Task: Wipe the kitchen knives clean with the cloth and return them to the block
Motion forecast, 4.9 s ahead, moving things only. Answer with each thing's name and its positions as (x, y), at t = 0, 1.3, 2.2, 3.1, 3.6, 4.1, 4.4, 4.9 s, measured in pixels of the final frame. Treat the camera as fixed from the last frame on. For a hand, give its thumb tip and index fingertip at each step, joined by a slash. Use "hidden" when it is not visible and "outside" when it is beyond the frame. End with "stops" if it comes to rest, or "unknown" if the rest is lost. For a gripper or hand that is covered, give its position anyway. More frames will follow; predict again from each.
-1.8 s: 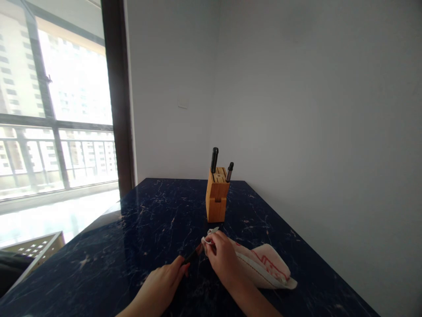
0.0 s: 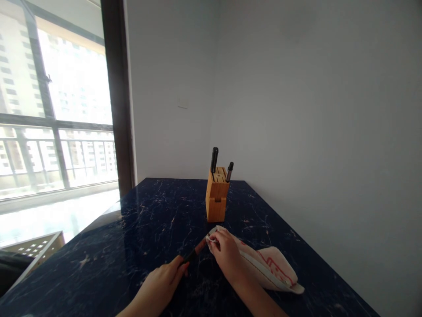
white cloth with red pattern: (265, 267) (276, 271) (266, 268) (257, 267) (257, 269) (277, 273) stops
right hand: (212, 240)/(208, 242) (224, 227)/(222, 231) (212, 239)/(208, 242) (203, 249)/(199, 253) (203, 249)/(200, 252) (224, 228)/(222, 232) (223, 230)/(221, 233) (222, 232)/(219, 232)

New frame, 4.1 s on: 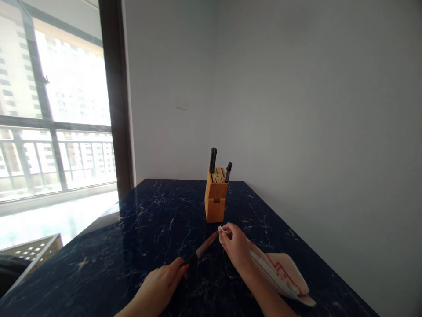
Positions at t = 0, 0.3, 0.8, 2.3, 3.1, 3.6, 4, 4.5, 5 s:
white cloth with red pattern: (276, 272) (276, 272) (274, 271) (259, 270) (275, 273) (256, 269) stops
right hand: (223, 228)/(221, 232) (222, 230)/(220, 233) (221, 232)/(218, 233) (206, 243)/(203, 245) (221, 230)/(219, 234) (203, 249)/(198, 251) stops

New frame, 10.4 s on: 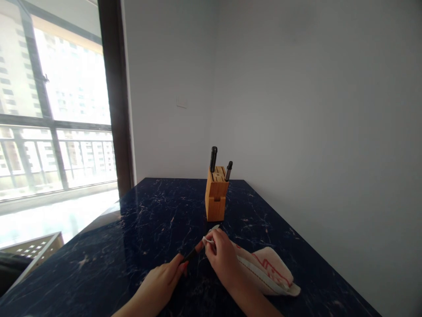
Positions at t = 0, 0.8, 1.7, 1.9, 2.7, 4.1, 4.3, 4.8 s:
black-handled kitchen knife: (196, 248) (196, 249) (196, 250) (196, 250) (196, 250) (196, 245) (193, 241) (189, 237)
left hand: (182, 263)/(185, 268) (184, 263)/(184, 273) (184, 263)/(185, 275) (184, 262)/(185, 274) (184, 263)/(185, 274) (182, 261)/(184, 266) (182, 257)/(184, 264) (183, 255)/(178, 256)
right hand: (212, 243)/(207, 241) (209, 250)/(203, 250) (209, 251)/(203, 251) (209, 251)/(203, 251) (205, 248)/(202, 250) (208, 245)/(204, 248) (209, 242)/(206, 244) (206, 243)/(203, 245)

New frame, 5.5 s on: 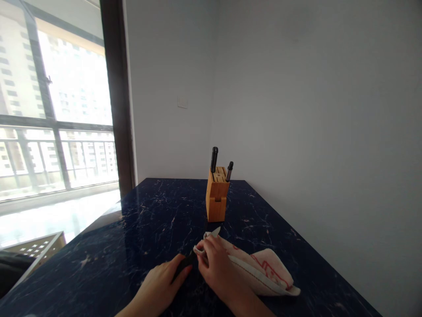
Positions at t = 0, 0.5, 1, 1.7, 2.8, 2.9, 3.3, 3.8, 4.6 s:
white cloth with red pattern: (257, 269) (257, 270) (278, 276) (260, 272) (256, 271) stops
right hand: (203, 253)/(197, 251) (202, 250)/(196, 250) (224, 228)/(221, 230) (205, 250)/(200, 251) (202, 249)/(197, 251) (203, 251)/(197, 253) (202, 251)/(197, 254) (200, 260)/(195, 252) (202, 254)/(195, 250)

